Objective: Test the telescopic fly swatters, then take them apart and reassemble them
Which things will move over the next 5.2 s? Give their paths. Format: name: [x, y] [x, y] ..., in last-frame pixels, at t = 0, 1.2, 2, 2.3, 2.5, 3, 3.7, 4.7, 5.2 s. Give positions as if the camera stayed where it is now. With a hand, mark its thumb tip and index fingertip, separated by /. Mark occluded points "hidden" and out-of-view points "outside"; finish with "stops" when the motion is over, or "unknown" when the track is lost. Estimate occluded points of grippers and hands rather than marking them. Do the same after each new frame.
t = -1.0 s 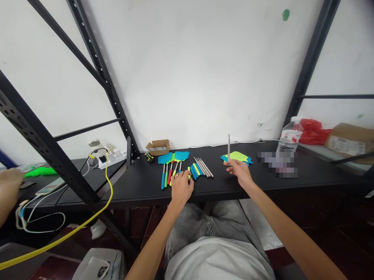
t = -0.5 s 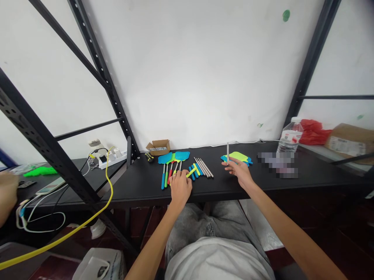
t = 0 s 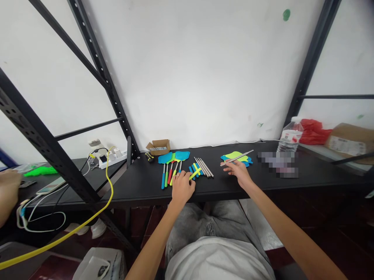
telescopic metal rod: [237, 158] [230, 167] [217, 165] [217, 166] [217, 167] [218, 167] [219, 167] [221, 169] [217, 167]
yellow-green swatter handle: [195, 173] [199, 176] [198, 172] [198, 172] [199, 172] [200, 173] [201, 173] [204, 176] [202, 173]

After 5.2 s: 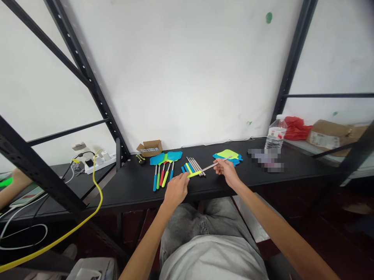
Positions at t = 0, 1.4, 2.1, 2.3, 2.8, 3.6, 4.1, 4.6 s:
telescopic metal rod: [210, 166] [208, 167] [208, 166] [208, 167] [208, 168] [202, 174] stops
yellow-green swatter handle: [195, 173] [194, 173] [194, 173] [194, 173] [193, 174] [190, 179] stops
right hand: [218, 159]/[215, 163] [214, 162]/[213, 166] [215, 161]/[212, 162] [215, 161]/[212, 163] [213, 163]/[213, 167] [208, 168]/[206, 170] [229, 160]/[231, 155] [228, 164]/[230, 159]

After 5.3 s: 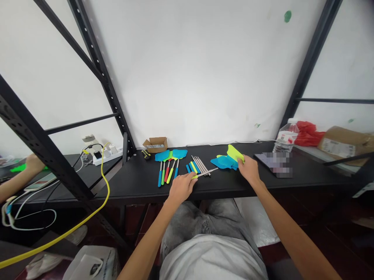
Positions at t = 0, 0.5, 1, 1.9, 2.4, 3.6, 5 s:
yellow-green swatter head: [235, 153] [218, 157] [226, 153] [224, 151] [231, 154] [226, 154] [226, 153]
right hand: [240, 159]/[238, 160] [222, 158]/[224, 162] [225, 159]/[226, 157] [223, 159]/[225, 161] [222, 161]/[225, 160] [220, 161]/[223, 159] [218, 161]/[219, 160]

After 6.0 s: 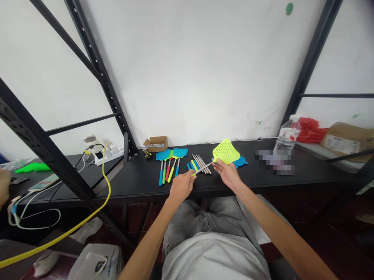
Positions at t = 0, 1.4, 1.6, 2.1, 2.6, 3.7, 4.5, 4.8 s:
telescopic metal rod: [205, 167] [201, 168] [202, 168] [179, 153] [155, 159] [155, 166] stops
yellow-green swatter handle: [193, 174] [191, 174] [191, 174] [173, 165] [149, 168] hidden [153, 180] [153, 180]
yellow-green swatter head: [226, 152] [223, 153] [223, 154] [188, 137] [161, 148] [156, 156] stops
left hand: [195, 176]/[194, 175] [194, 175]/[195, 172] [195, 176]/[197, 172] [174, 167]/[179, 163] [151, 169]/[154, 165] [168, 166]/[168, 163] [193, 176]/[192, 176] [189, 176]/[190, 172]
right hand: [217, 160]/[217, 159] [210, 165]/[209, 166] [209, 167]/[207, 167] [210, 165]/[209, 167] [209, 165]/[208, 167] [208, 169]/[205, 169] [211, 171]/[209, 171] [213, 172]/[213, 172]

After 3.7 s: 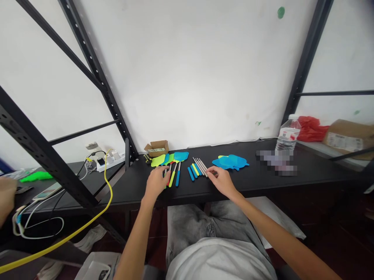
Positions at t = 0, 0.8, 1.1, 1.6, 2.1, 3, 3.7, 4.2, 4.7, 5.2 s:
blue swatter handle: [191, 173] [189, 177] [188, 177] [192, 174] [199, 172] [195, 175] [197, 179] [199, 179] [203, 177] [204, 179]
telescopic metal rod: [204, 166] [206, 168] [208, 169] [210, 162] [225, 161] [225, 166] stops
left hand: [169, 171]/[169, 168] [194, 180]/[193, 180] [190, 180]/[191, 176] [189, 178]/[192, 171] [194, 178]/[198, 169] [192, 180]/[196, 176] [195, 181]/[196, 178] [195, 180]/[197, 178] [199, 180]/[200, 177] [199, 180]/[201, 179]
right hand: [209, 172]/[206, 172] [212, 174]/[211, 174] [214, 175]/[215, 175] [216, 166]/[215, 170] [217, 164]/[218, 165] [217, 163]/[213, 163] [214, 167]/[212, 165] [217, 162]/[215, 167] [215, 164]/[213, 169] [218, 162]/[216, 167]

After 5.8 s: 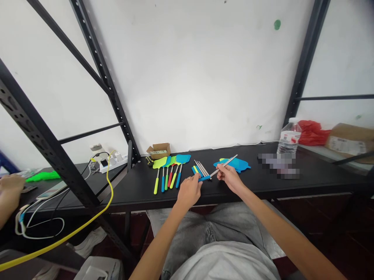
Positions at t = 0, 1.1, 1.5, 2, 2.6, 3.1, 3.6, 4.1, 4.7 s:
telescopic metal rod: [224, 165] [217, 170] [214, 169] [211, 172] [210, 174] [209, 176] stops
blue swatter head: [237, 164] [237, 164] [237, 164] [237, 164] [237, 164] [237, 164] [233, 163] [230, 164] [226, 162]
right hand: [218, 164]/[217, 169] [212, 172]/[210, 173] [223, 162]/[220, 165] [212, 170]/[210, 175] [217, 166]/[214, 169] [213, 170]/[210, 174] [224, 165]/[222, 160] [224, 168]/[227, 162] [226, 165]/[228, 165]

